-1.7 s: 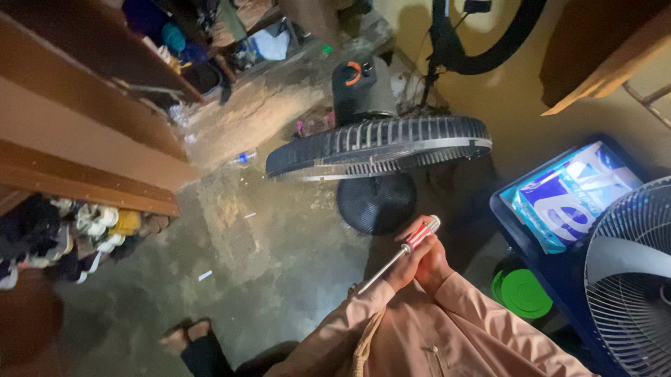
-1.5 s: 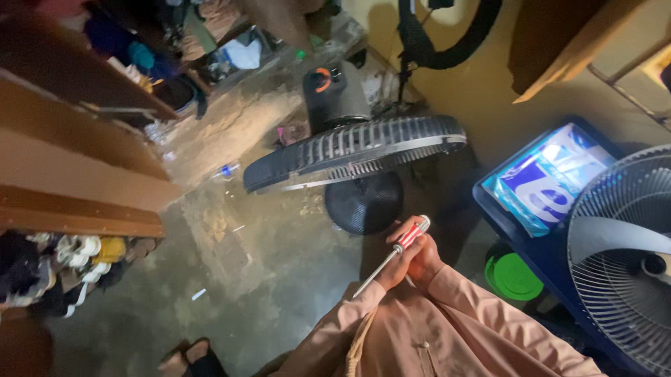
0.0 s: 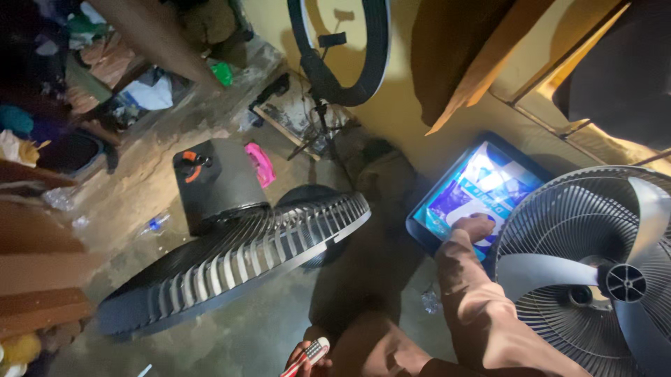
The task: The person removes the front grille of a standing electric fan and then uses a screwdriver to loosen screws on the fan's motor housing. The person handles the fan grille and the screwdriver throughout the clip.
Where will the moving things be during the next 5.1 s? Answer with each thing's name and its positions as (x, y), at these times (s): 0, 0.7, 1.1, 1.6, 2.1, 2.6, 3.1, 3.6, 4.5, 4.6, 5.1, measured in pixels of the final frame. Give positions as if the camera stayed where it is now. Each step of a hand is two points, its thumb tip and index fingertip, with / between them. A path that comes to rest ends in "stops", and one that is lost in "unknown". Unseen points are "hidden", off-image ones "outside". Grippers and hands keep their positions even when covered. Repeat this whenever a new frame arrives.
black round fan grille: (239, 262) (239, 262) (502, 183) (524, 162) (623, 168) outside outside outside (449, 238) stops
red and white handled screwdriver: (299, 364) (326, 317) (333, 248) (349, 207) (360, 234) (416, 193) (499, 132) (521, 147) (442, 234) (427, 227) (419, 225)
left hand: (308, 338)/(312, 325) (344, 300)/(350, 287) (349, 237)/(333, 222) (375, 211)/(351, 182) (385, 241)/(367, 207) (449, 204)/(439, 165) (524, 149)/(517, 113) (542, 167)/(543, 137) (460, 238)/(457, 238) (449, 229)/(446, 233) (371, 175)/(390, 175)
right hand: (474, 213)/(474, 213) (471, 218)/(480, 207) (553, 203)/(577, 173) (597, 187)/(588, 185) (669, 223)/(657, 226) outside outside outside (470, 252)/(465, 239) (434, 258)/(424, 243) (415, 254)/(410, 237)

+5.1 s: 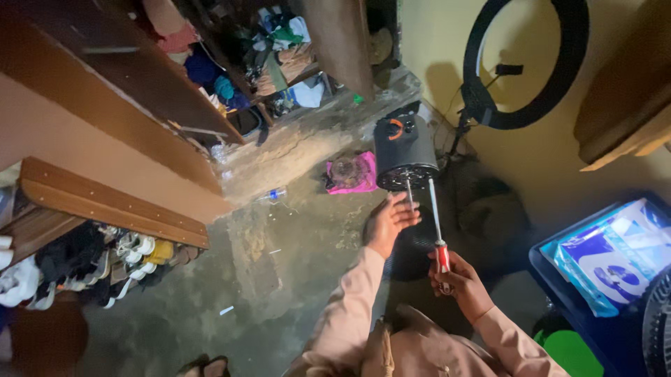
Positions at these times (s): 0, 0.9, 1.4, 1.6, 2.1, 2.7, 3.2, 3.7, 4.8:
red and white handled screwdriver: (440, 245) (399, 251) (403, 237) (397, 236) (392, 242) (356, 279) (358, 292) (379, 251) (363, 243)
left hand: (388, 196)/(406, 195) (371, 204)/(370, 200) (359, 209)/(373, 216) (361, 216)/(381, 216) (370, 217)/(382, 217) (338, 228)/(348, 229) (326, 228)/(336, 234) (332, 222)/(342, 226) (330, 218)/(338, 224)
right hand: (439, 275)/(432, 257) (409, 260)/(395, 255) (412, 250)/(397, 248) (407, 249)/(393, 248) (401, 255)/(389, 251) (369, 289)/(358, 285) (371, 301)/(359, 298) (388, 261)/(380, 262) (375, 246)/(361, 256)

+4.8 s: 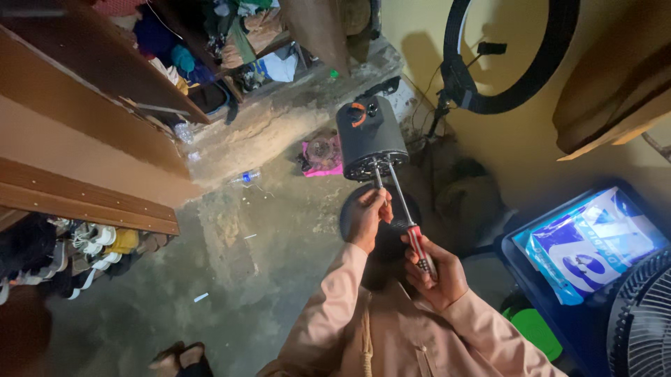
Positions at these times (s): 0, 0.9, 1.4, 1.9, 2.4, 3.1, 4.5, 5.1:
red and white handled screwdriver: (413, 228) (419, 210) (422, 211) (420, 215) (422, 214) (410, 225) (410, 228) (411, 234)
left hand: (383, 190)/(389, 199) (395, 183)/(407, 183) (400, 178)/(402, 192) (397, 179)/(402, 191) (394, 181)/(398, 193) (384, 190)/(389, 202) (386, 193)/(391, 205) (393, 204)/(396, 217)
right hand: (425, 237)/(406, 241) (429, 230)/(414, 222) (434, 227)/(425, 220) (439, 232)/(419, 237) (436, 232)/(433, 228) (429, 239)/(405, 243) (423, 256)/(415, 235) (415, 248)/(398, 243)

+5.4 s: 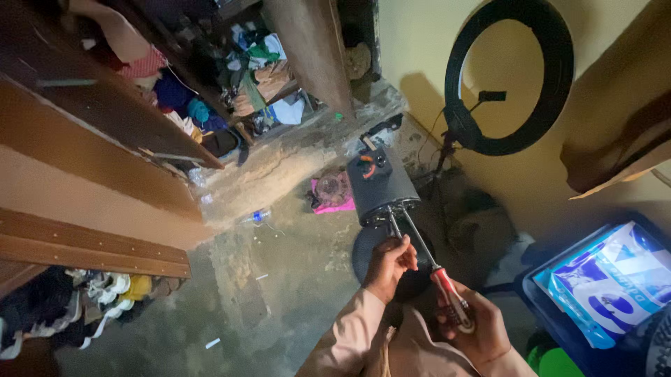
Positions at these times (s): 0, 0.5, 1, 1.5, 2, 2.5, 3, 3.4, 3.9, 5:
red and white handled screwdriver: (436, 269) (440, 268) (439, 264) (431, 255) (435, 255) (433, 254) (445, 250) (448, 251) (444, 251) (443, 254)
left hand: (404, 237)/(408, 250) (410, 237)/(414, 243) (422, 235)/(425, 242) (419, 224)/(420, 228) (418, 220)/(422, 221) (411, 209)/(411, 203) (410, 207)/(409, 197) (408, 206)/(407, 197) (404, 202)/(407, 197) (402, 203)/(405, 199)
right hand: (457, 290)/(439, 278) (445, 294)/(447, 268) (441, 295)/(441, 267) (441, 282)/(437, 264) (444, 283)/(438, 267) (462, 284)/(444, 267) (465, 281)/(468, 269) (466, 287)/(476, 274) (460, 284)/(466, 269) (458, 276)/(462, 265)

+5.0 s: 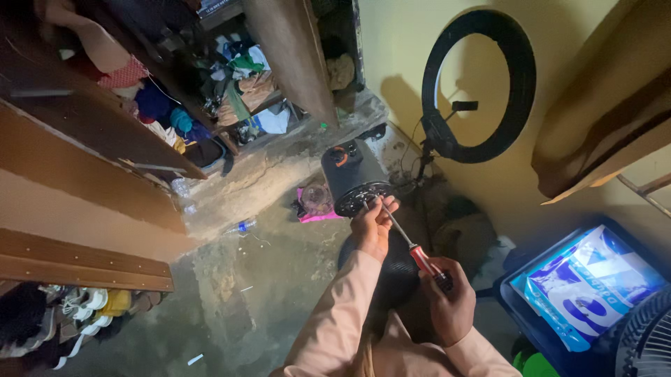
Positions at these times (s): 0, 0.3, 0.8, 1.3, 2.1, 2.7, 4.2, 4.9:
red and white handled screwdriver: (413, 248) (414, 249) (419, 250) (423, 253) (415, 260) (403, 265) (396, 255) (400, 255)
left hand: (378, 202)/(381, 199) (379, 200)/(382, 197) (379, 200)/(382, 199) (378, 221)/(383, 223) (356, 216)/(377, 216) (355, 224)/(359, 235) (371, 213)/(384, 216) (383, 211)/(392, 215)
right hand: (426, 268)/(431, 258) (440, 266)/(423, 256) (444, 267)/(431, 257) (451, 270)/(437, 260) (443, 279)/(428, 270) (430, 282)/(414, 272) (417, 276)/(396, 277) (413, 278)/(417, 261)

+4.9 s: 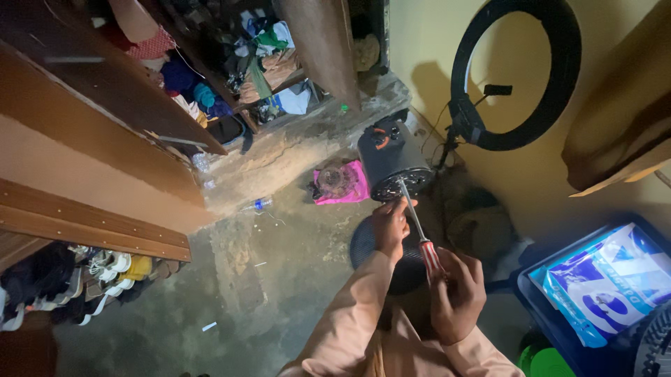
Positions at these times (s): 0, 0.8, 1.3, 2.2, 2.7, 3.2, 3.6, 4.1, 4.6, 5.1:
red and white handled screwdriver: (425, 242) (432, 230) (428, 231) (429, 235) (429, 238) (430, 238) (431, 238) (425, 238) stops
left hand: (405, 198)/(414, 202) (401, 194)/(408, 202) (399, 194)/(408, 200) (404, 199)/(414, 203) (402, 198)/(412, 204) (401, 198)/(411, 204) (397, 200)/(406, 206) (393, 200)/(401, 208) (391, 207)/(401, 215) (390, 206)/(399, 213)
right hand: (436, 267)/(442, 249) (440, 272)/(456, 261) (435, 270)/(448, 261) (436, 273)/(447, 268) (430, 275)/(446, 268) (437, 277)/(451, 271) (439, 278)/(454, 269) (439, 283)/(457, 268) (446, 281)/(464, 271) (443, 282)/(464, 266)

